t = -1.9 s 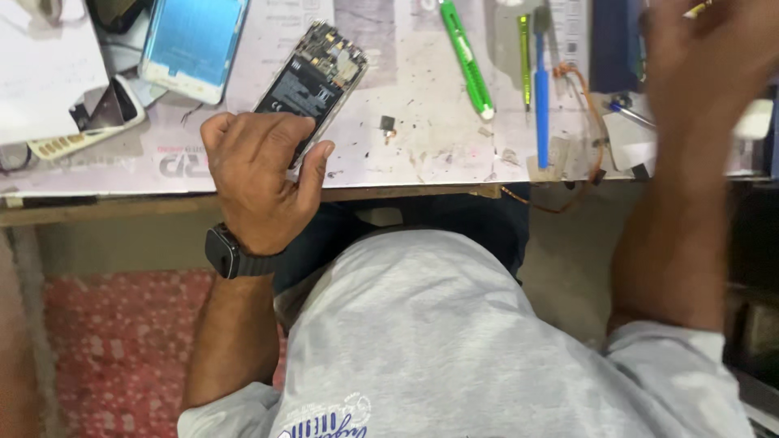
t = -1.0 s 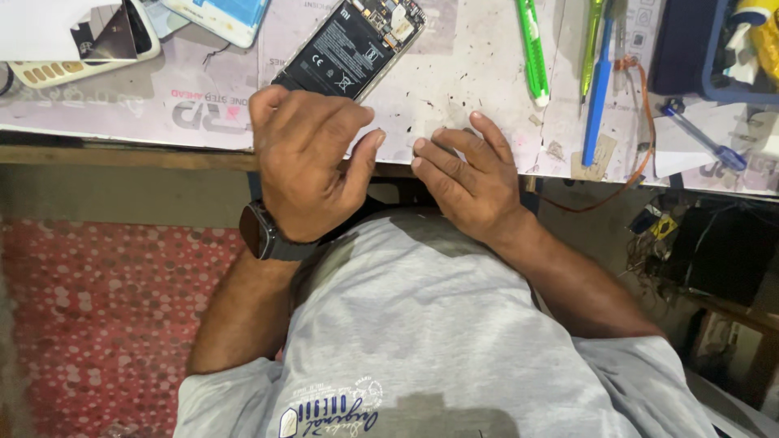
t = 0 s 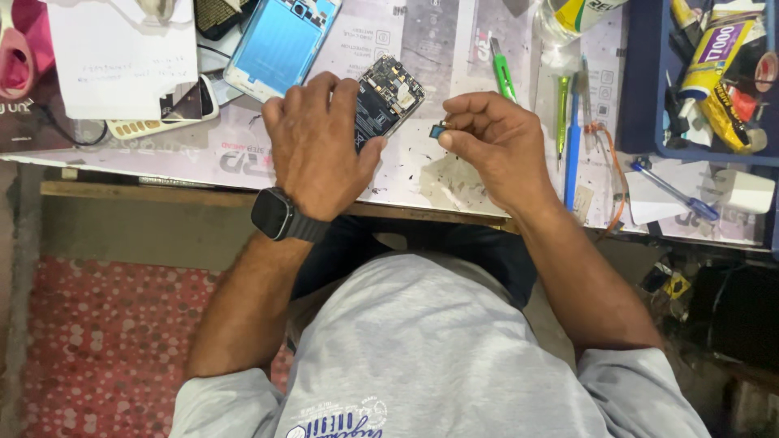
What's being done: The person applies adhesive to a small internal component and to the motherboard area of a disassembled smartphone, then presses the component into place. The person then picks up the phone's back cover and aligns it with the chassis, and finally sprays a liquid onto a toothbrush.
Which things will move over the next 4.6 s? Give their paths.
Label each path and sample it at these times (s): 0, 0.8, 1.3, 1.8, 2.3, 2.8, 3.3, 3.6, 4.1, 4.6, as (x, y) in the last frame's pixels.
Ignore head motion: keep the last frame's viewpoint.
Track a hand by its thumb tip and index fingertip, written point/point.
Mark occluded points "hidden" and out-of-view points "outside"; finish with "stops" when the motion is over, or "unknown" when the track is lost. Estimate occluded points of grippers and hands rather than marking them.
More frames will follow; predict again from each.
disassembled smartphone with exposed battery: (375, 109) (384, 99) (407, 146) (419, 203) (419, 202) (424, 215) (430, 218) (433, 216) (430, 224) (426, 229)
small blue and black phone component: (437, 130) (441, 103) (471, 131) (465, 195) (449, 191) (455, 198) (464, 195) (471, 193) (465, 199) (460, 204)
left hand: (378, 144)/(352, 84) (387, 136)/(353, 84) (404, 143)/(404, 120) (415, 204)/(420, 170) (414, 202)/(420, 164) (416, 212)/(432, 171) (420, 214)/(435, 174) (424, 216)/(436, 176) (421, 224)/(437, 186) (412, 226)/(437, 194)
right hand: (444, 138)/(446, 108) (444, 109)/(444, 86) (476, 136)/(475, 118) (476, 199)/(479, 184) (459, 196)/(453, 178) (470, 199)/(475, 185) (483, 191)/(489, 177) (493, 189)/(502, 178) (488, 193)/(496, 183) (482, 197)/(490, 187)

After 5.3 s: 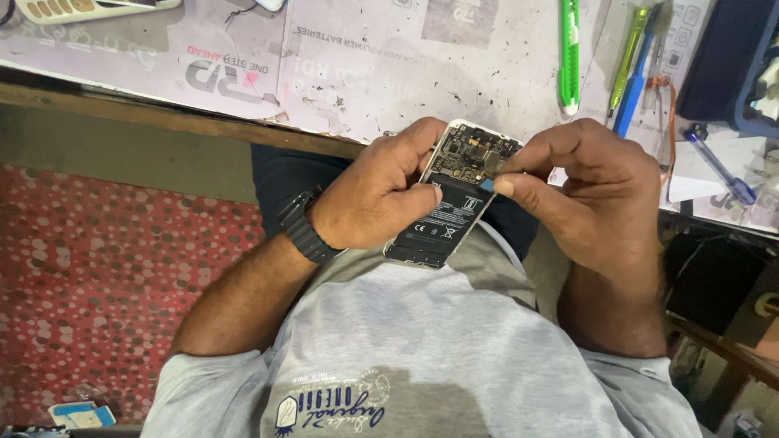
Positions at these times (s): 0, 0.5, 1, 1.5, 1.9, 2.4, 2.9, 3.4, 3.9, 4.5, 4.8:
disassembled smartphone with exposed battery: (453, 195) (453, 197) (451, 197) (450, 197) (450, 197) (449, 196) (447, 196) (445, 196) (464, 150) (460, 146) (457, 147)
small blue and black phone component: (488, 185) (483, 192) (474, 190) (472, 187) (472, 185) (469, 184) (467, 182) (460, 182) (471, 124) (468, 120) (463, 122)
left hand: (431, 190)/(455, 162) (433, 193)/(454, 168) (434, 191)/(458, 162) (435, 188)/(457, 163) (439, 184)/(458, 160) (438, 182)/(455, 161) (443, 173)/(450, 164) (437, 172)/(441, 165) (441, 114)/(446, 111) (434, 110)/(434, 112) (428, 113)/(435, 111)
right hand: (508, 181)/(523, 164) (500, 189)/(515, 169) (490, 186)/(505, 166) (486, 182)/(504, 164) (485, 182)/(502, 164) (483, 179)/(502, 161) (481, 178)/(500, 161) (480, 177)/(503, 163) (477, 150)/(523, 61) (465, 143)/(517, 37) (460, 144)/(511, 38)

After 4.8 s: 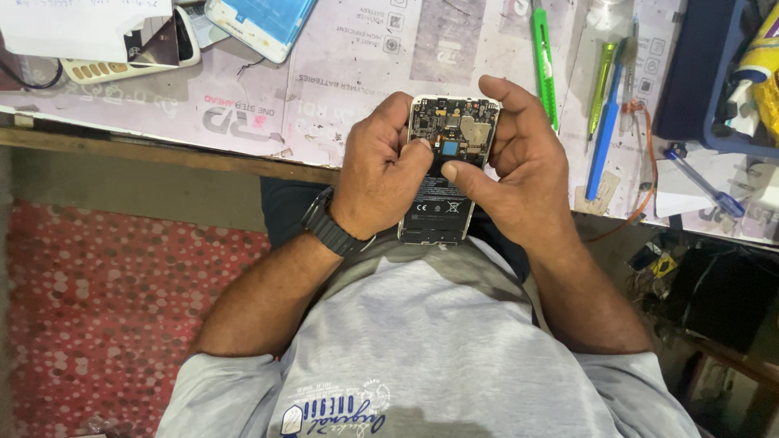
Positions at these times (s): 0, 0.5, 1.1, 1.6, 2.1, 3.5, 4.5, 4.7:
disassembled smartphone with exposed battery: (446, 169) (447, 167) (444, 169) (444, 170) (450, 179) (459, 181) (423, 141) (420, 139)
small blue and black phone component: (449, 147) (450, 147) (444, 150) (447, 150) (454, 159) (460, 159) (424, 116) (422, 116)
left hand: (419, 141)/(425, 139) (419, 147)/(435, 132) (432, 153)/(437, 122) (441, 150)/(438, 121) (442, 160)/(446, 124) (441, 161)/(452, 133) (410, 126)/(416, 73) (404, 130)/(412, 76)
right hand: (448, 166)/(485, 79) (452, 163)/(485, 79) (451, 166)/(466, 109) (451, 169)/(460, 120) (459, 171)/(466, 135) (469, 160)/(469, 140) (427, 128)/(435, 83) (425, 127)/(431, 89)

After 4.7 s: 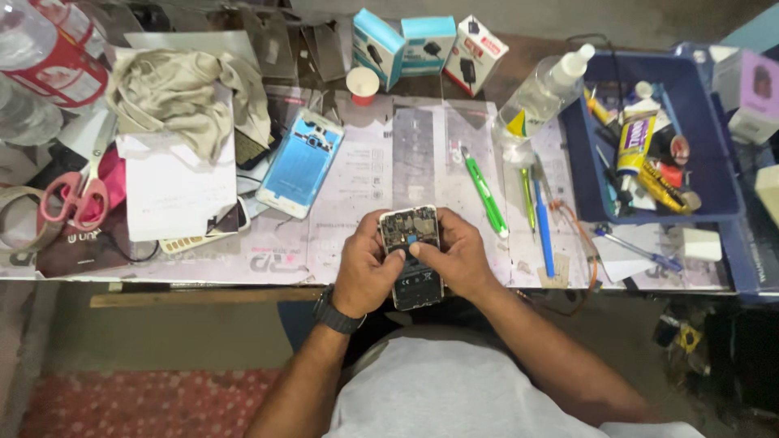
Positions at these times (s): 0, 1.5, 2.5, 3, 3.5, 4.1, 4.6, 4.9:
right hand: (415, 247)/(414, 220) (416, 251)/(412, 237) (412, 243)/(405, 231) (413, 243)/(406, 231) (412, 242)/(405, 230) (414, 236)/(408, 223) stops

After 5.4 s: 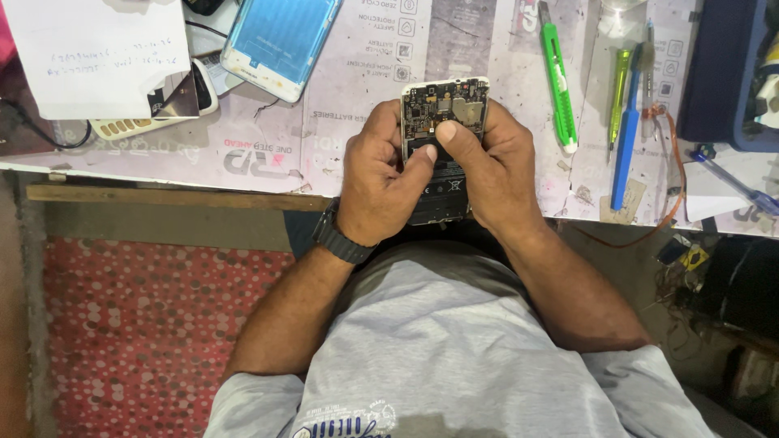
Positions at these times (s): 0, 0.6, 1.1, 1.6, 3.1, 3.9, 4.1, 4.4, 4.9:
left hand: (429, 145)/(428, 112) (431, 147)/(431, 115) (431, 146)/(432, 113) (424, 137)/(429, 104) (433, 145)/(435, 125) stops
right hand: (446, 126)/(437, 113) (460, 127)/(446, 114) (456, 127)/(445, 116) (455, 153)/(448, 126) (453, 153)/(445, 131) (454, 151)/(446, 131) (453, 151)/(444, 132) (452, 151)/(443, 134) (454, 150)/(468, 116)

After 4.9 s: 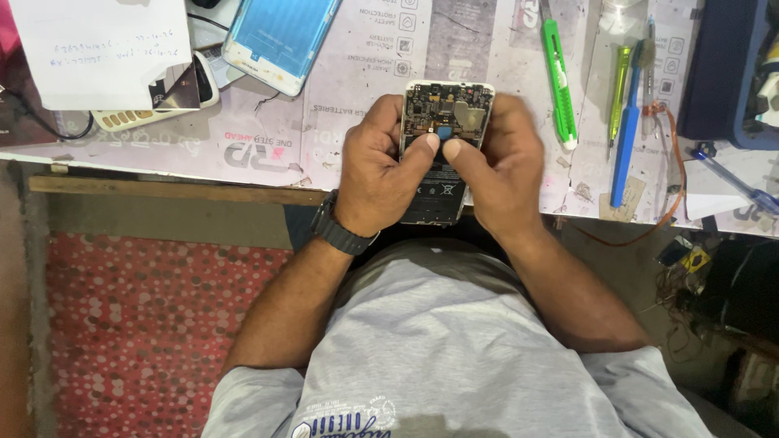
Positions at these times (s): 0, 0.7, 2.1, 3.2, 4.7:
disassembled smartphone with exposed battery: (441, 153) (443, 158) (445, 156) (436, 184) (459, 191)
small blue and black phone component: (444, 131) (451, 136) (450, 139) (443, 192) (464, 173)
left hand: (430, 135)/(430, 117) (439, 142)/(436, 115) (438, 143)/(434, 114) (429, 184)/(419, 153) (451, 179)/(441, 153)
right hand: (451, 143)/(465, 108) (455, 147)/(463, 127) (455, 144)/(467, 129) (458, 184)/(460, 187) (467, 181)/(529, 127)

